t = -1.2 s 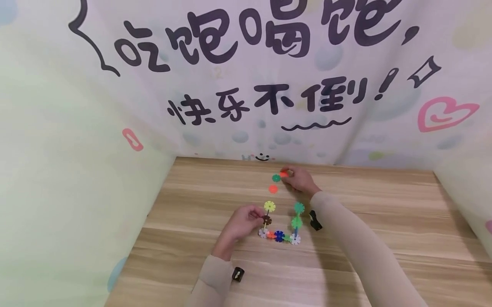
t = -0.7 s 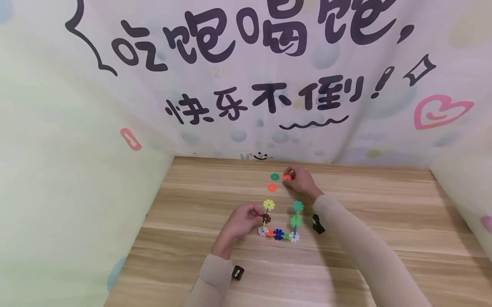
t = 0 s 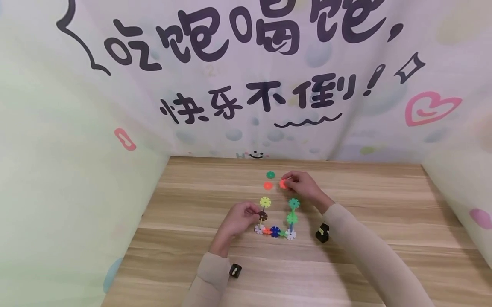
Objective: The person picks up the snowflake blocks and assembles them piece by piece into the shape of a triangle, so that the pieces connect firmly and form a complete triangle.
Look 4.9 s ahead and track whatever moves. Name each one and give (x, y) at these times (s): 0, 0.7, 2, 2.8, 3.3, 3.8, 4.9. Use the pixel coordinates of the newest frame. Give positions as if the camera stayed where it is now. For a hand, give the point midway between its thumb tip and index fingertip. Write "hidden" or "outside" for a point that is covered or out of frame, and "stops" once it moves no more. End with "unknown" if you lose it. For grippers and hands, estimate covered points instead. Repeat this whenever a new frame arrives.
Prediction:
orange snowflake block: (283, 183) (269, 186) (267, 194) (265, 195) (263, 196) stops
right hand: (282, 180) (268, 184) (266, 193) (263, 194) (275, 162) (275, 169) (270, 178)

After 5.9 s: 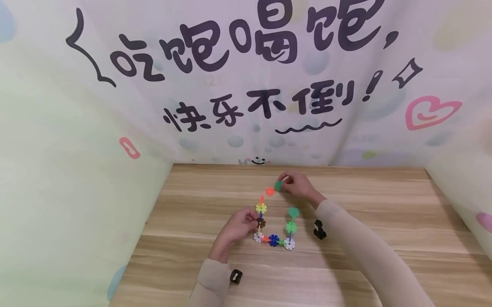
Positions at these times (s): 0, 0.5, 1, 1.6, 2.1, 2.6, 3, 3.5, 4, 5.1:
green snowflake block: (278, 186) (264, 188) (262, 190) (261, 193) (261, 194) (259, 190) stops
orange snowflake block: (270, 192) (270, 192) (270, 192) (270, 192) (270, 192) (270, 192) (270, 192) (270, 192) (270, 190) (289, 194)
right hand: (278, 183) (264, 185) (263, 188) (262, 189) (260, 190) (281, 182) (279, 185) (268, 185) (267, 191) (287, 192)

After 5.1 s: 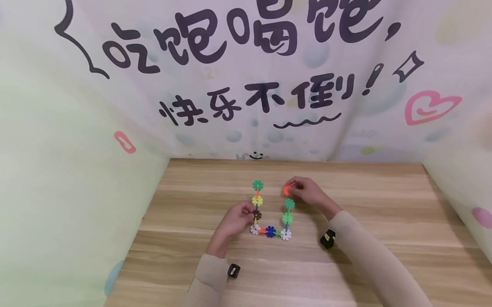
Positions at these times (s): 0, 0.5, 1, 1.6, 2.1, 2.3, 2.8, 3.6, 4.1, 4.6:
orange snowflake block: (258, 193) (257, 193) (257, 193) (255, 192) (258, 190) (260, 188) (258, 187) (260, 187) (266, 192) (267, 196)
green snowflake block: (258, 185) (257, 185) (257, 185) (255, 183) (258, 182) (260, 180) (258, 180) (260, 179) (267, 186) (269, 190)
orange snowflake block: (287, 190) (293, 194) (293, 195) (295, 198) (297, 200) (299, 201) (300, 199) (297, 202) (296, 205) (296, 207)
right hand: (286, 188) (292, 191) (293, 194) (294, 197) (295, 200) (297, 201) (298, 199) (297, 201) (296, 203) (295, 206)

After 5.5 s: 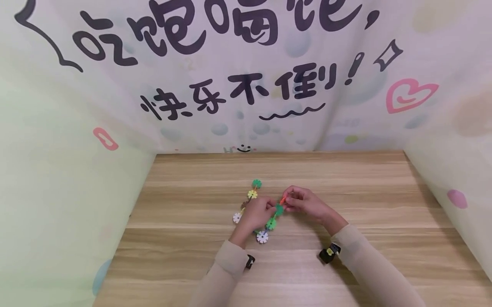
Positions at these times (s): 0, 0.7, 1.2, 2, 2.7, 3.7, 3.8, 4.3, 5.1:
left hand: (276, 207) (275, 207) (275, 208) (274, 208) (273, 209) (275, 205) (275, 204) (242, 187) (258, 192)
right hand: (283, 198) (284, 200) (282, 201) (281, 202) (280, 202) (281, 206) (280, 208) (282, 207) (281, 202)

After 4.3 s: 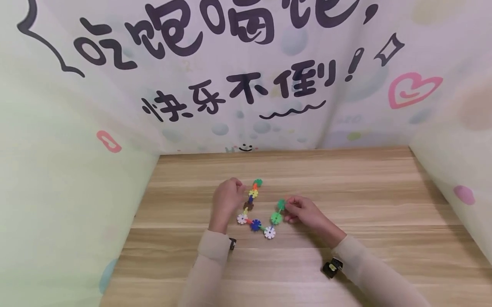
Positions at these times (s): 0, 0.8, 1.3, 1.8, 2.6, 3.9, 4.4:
multicolored snowflake block assembly: (256, 225) (258, 226) (260, 225) (260, 230) (261, 231) (263, 232) (267, 233)
orange snowflake block: (255, 188) hidden hidden hidden hidden (264, 193) hidden
green snowflake block: (258, 182) (261, 184) (266, 179) (266, 183) (264, 184) (266, 186) (268, 187)
left hand: (243, 186) (260, 191) (262, 186) (263, 185) (262, 186) (264, 188) (267, 190)
right hand: (284, 206) (282, 201) (279, 198) (273, 199) stops

